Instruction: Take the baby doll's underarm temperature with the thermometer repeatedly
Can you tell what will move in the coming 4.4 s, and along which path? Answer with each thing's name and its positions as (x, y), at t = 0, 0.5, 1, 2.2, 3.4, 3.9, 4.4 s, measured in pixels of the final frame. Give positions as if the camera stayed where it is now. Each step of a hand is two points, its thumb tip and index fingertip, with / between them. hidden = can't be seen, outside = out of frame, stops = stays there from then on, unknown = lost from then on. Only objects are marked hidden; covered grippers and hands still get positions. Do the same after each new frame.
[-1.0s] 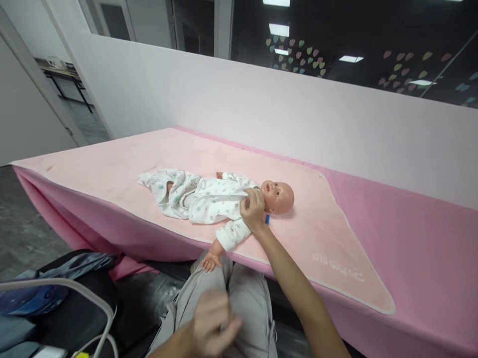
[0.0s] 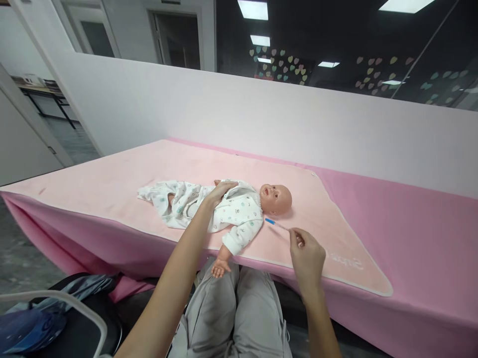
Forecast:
left hand: (240, 185)/(240, 187) (238, 185)/(237, 186) (233, 189)/(220, 188) (230, 182)/(226, 186) stops
right hand: (296, 232)/(291, 234) (247, 187)/(244, 186) (247, 188)/(243, 189) (280, 184)/(277, 185) (285, 185)/(283, 182) (285, 185)/(279, 191) (285, 185)/(278, 190)

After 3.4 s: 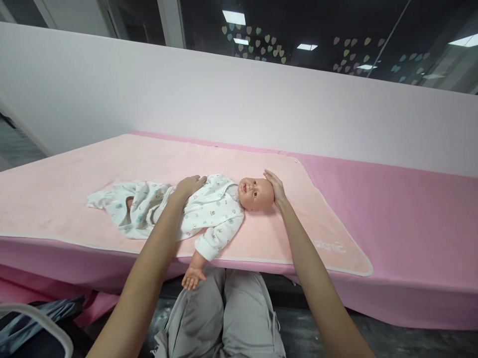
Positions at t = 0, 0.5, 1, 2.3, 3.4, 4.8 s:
right hand: (266, 175)/(264, 172) (266, 176)/(260, 182) (265, 175)/(258, 181) (266, 176)/(260, 182) (266, 176)/(261, 177) (265, 175)/(260, 182)

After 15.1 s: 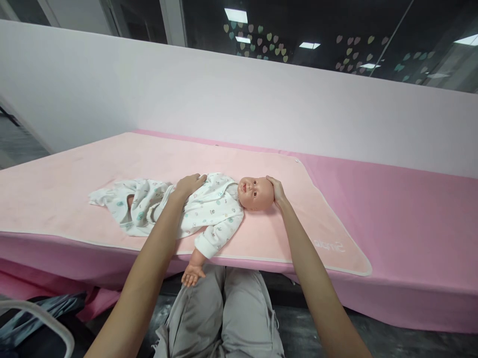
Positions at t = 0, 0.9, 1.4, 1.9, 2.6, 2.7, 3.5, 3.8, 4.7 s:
thermometer with blue cap: hidden hidden hidden (236, 172) (213, 168) (214, 168) (215, 168) (214, 170) (260, 217)
left hand: (205, 177)/(202, 182) (223, 183)/(224, 176) unknown
right hand: (267, 175)/(257, 183) (274, 174)/(271, 172) (208, 177)/(210, 179) (245, 165)/(247, 168) (233, 167)/(231, 170) (233, 168)/(230, 170) (232, 168)/(228, 166) (231, 168)/(229, 169) (271, 218)/(267, 218)

